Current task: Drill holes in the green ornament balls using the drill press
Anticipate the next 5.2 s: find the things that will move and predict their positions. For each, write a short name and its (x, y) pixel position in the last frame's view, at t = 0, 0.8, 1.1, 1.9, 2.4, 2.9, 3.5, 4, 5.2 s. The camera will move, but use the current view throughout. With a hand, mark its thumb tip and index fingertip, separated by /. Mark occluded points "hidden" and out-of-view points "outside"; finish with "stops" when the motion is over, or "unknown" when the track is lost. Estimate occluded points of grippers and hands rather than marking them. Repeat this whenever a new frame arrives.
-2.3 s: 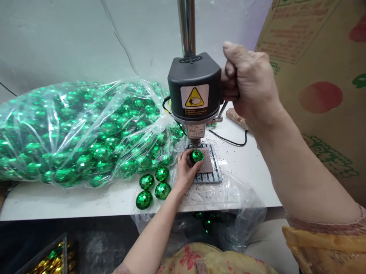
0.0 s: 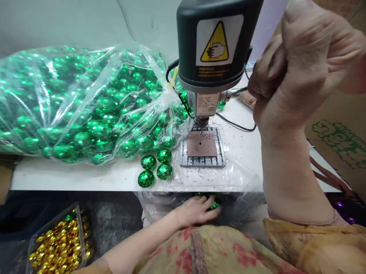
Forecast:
green faceted ornament ball: (165, 171) (191, 164) (191, 141) (201, 138) (201, 140) (201, 140) (201, 140) (219, 197) hidden
green faceted ornament ball: (164, 156) (164, 156) (164, 156) (164, 156) (164, 156) (164, 156) (164, 156) (164, 156) (196, 136)
drill press lever with red knob: (259, 85) (263, 81) (266, 79) (272, 74) (259, 92) (253, 103) (248, 113) (267, 85) (271, 81)
left hand: (209, 215)/(221, 215) (196, 167)/(183, 157) (192, 139)/(185, 133) (203, 143)/(197, 131) (205, 144)/(199, 132) (206, 144)/(199, 132) (206, 144)/(198, 132) (223, 202)/(219, 186) (198, 141)/(191, 131)
right hand: (296, 6)/(280, 78) (300, 3)/(276, 79) outside/(271, 79) outside/(275, 79) (280, 54)/(267, 113) unknown

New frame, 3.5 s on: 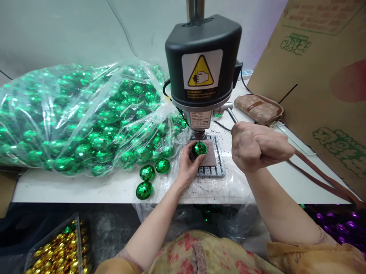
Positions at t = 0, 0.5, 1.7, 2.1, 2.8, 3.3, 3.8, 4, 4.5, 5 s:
green faceted ornament ball: (200, 150) (218, 213) hidden hidden hidden hidden hidden hidden hidden hidden
green faceted ornament ball: (163, 166) (163, 166) (194, 146) (198, 150) (200, 149) (200, 150) (200, 150) (202, 163) hidden hidden
green faceted ornament ball: (144, 190) (144, 190) (144, 190) (144, 190) (144, 190) (144, 190) (144, 190) (144, 190) (144, 190) (172, 171)
drill press lever with red knob: (240, 128) (250, 110) (255, 104) (259, 95) (246, 114) (241, 122) (244, 118) (251, 98) (244, 101) (245, 100)
left hand: (205, 153)/(197, 141) (224, 216)/(218, 199) (197, 150)/(190, 140) (203, 153)/(197, 141) (206, 154)/(198, 142) (205, 154)/(198, 142) (206, 153)/(198, 142) (211, 172)/(200, 159) (171, 198)/(168, 190) (166, 170)/(167, 158)

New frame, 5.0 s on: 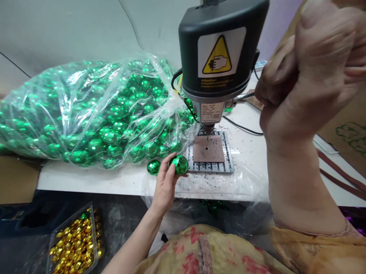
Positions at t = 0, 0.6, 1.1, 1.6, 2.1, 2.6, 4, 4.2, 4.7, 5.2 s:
green faceted ornament ball: (180, 165) (200, 143) (207, 143) (208, 145) (208, 144) (208, 144) hidden hidden hidden hidden
green faceted ornament ball: (154, 167) (154, 167) (154, 167) (154, 167) (154, 167) (154, 167) (154, 167) (154, 166) (196, 144) (203, 143)
drill press lever with red knob: (266, 87) (293, 76) (289, 75) (269, 98) (258, 114) (257, 116) (275, 81) (272, 81) (278, 79) (290, 73)
left hand: (174, 164)/(174, 153) (203, 147)/(195, 135) (210, 150)/(203, 137) (212, 151)/(205, 137) (213, 151)/(205, 137) (213, 151)/(205, 138) (190, 198)/(195, 193) (161, 172)/(159, 161) (194, 140)/(191, 135) (204, 143)/(200, 135)

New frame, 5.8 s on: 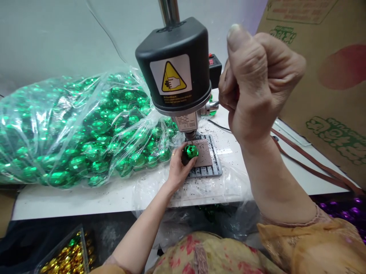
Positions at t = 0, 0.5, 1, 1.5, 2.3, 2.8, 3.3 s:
drill press lever with red knob: (230, 91) (231, 91) (231, 92) (227, 105) (225, 122) (224, 125) (228, 101)
left hand: (195, 156)/(188, 143) (191, 149)/(188, 140) (199, 154)/(193, 140) stops

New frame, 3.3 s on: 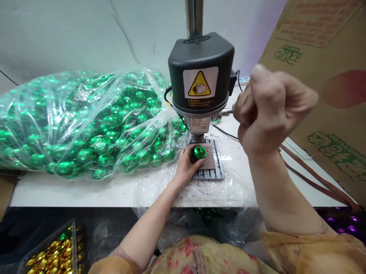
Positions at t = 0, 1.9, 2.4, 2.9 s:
drill press lever with red knob: (244, 109) (254, 67) stops
open clear plastic bag with a few green balls: (203, 214) (193, 219) (245, 212) (206, 250)
left hand: (203, 157)/(197, 144) (161, 222)/(160, 225) (130, 222)/(123, 215) (165, 266)/(164, 260)
right hand: (219, 121)/(228, 126) (224, 234)/(223, 222) unknown

